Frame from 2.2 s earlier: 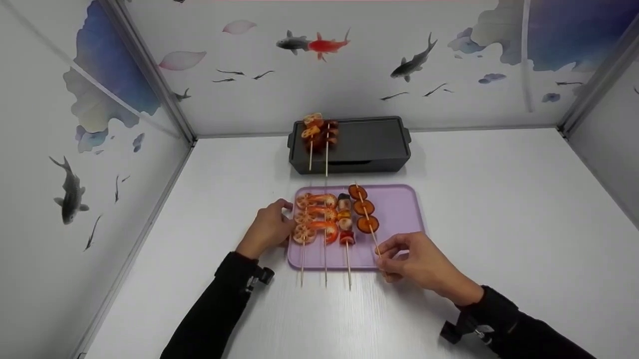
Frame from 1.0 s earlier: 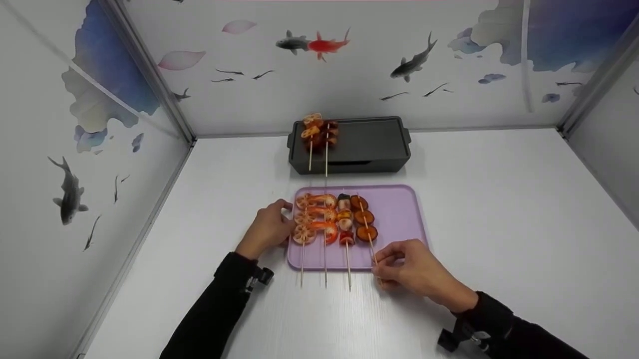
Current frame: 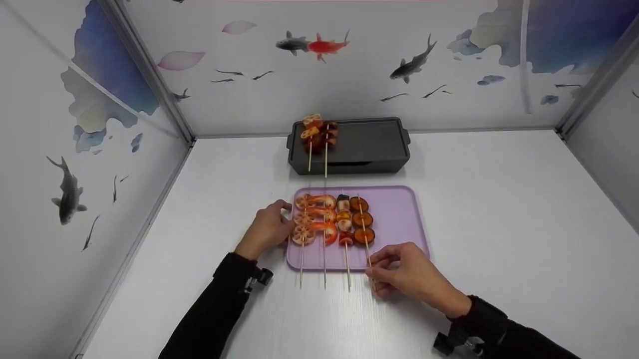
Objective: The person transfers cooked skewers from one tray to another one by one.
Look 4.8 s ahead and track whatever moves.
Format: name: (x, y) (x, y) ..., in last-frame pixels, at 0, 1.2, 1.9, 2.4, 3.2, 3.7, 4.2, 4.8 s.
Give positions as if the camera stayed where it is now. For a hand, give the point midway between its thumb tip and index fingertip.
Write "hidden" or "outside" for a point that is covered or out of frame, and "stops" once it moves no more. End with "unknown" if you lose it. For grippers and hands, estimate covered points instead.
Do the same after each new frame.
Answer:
right hand: (372, 271) (374, 265) (378, 256) (381, 251) (384, 221) (373, 201) (367, 183) (355, 173)

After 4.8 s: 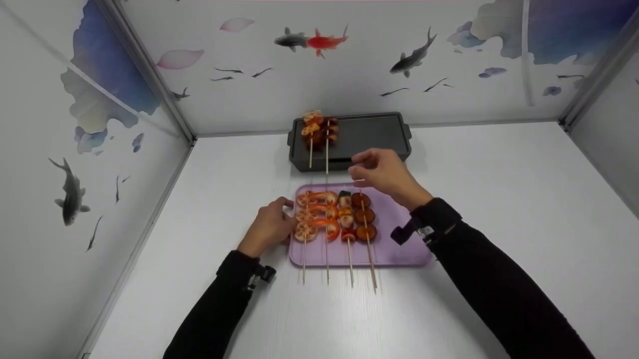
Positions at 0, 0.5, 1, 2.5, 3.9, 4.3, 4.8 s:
dark octopus tentacle skewer: (329, 132) (329, 132) (329, 132) (335, 125) (343, 133) (347, 138) (352, 145)
right hand: (356, 169) (345, 164) (335, 164) (341, 161) (354, 175) (359, 182) (365, 192)

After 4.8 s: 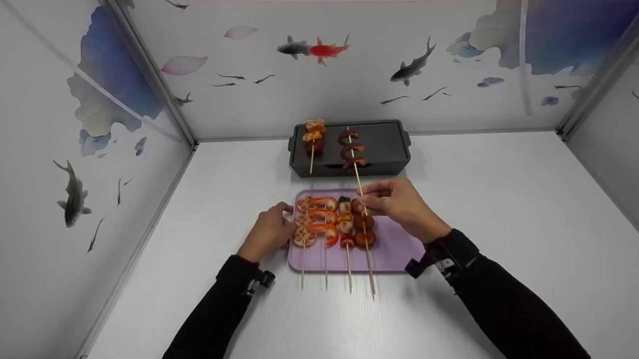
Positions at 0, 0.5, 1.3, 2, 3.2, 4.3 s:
dark octopus tentacle skewer: (351, 152) (362, 163) (373, 185) (378, 202) (381, 218) (381, 218)
right hand: (364, 198) (376, 211) (388, 234) (395, 253) (396, 266) (400, 258)

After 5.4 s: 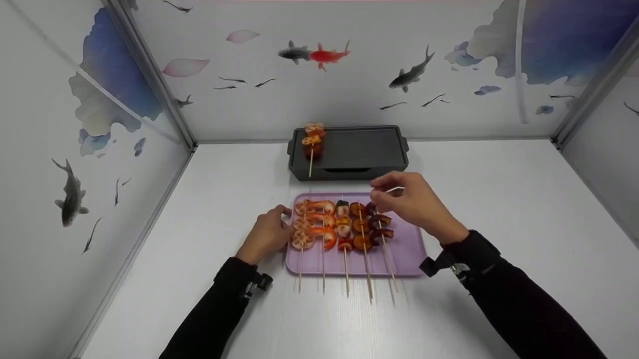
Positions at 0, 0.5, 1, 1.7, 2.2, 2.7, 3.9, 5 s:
lotus root and mixed vegetable skewer: (313, 141) (313, 141) (313, 141) (313, 141) (313, 140) (314, 141) (332, 142) (347, 150)
right hand: (375, 193) (355, 174) (337, 167) (321, 166) (317, 164) (319, 164) (342, 168) (364, 185)

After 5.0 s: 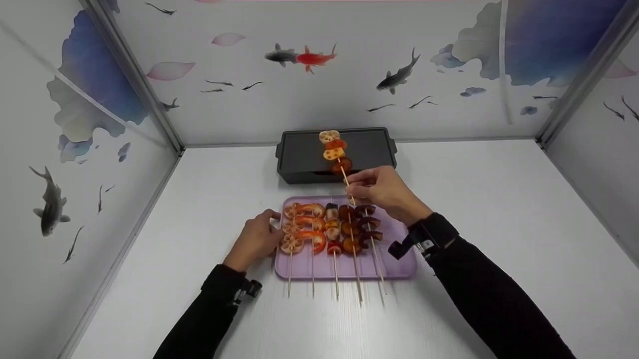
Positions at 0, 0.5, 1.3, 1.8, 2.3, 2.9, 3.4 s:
lotus root and mixed vegetable skewer: (334, 153) (341, 162) (365, 181) (378, 197) (386, 209) (390, 220) (392, 225)
right hand: (352, 187) (362, 201) (388, 226) (401, 241) (408, 254) (412, 263) (409, 268)

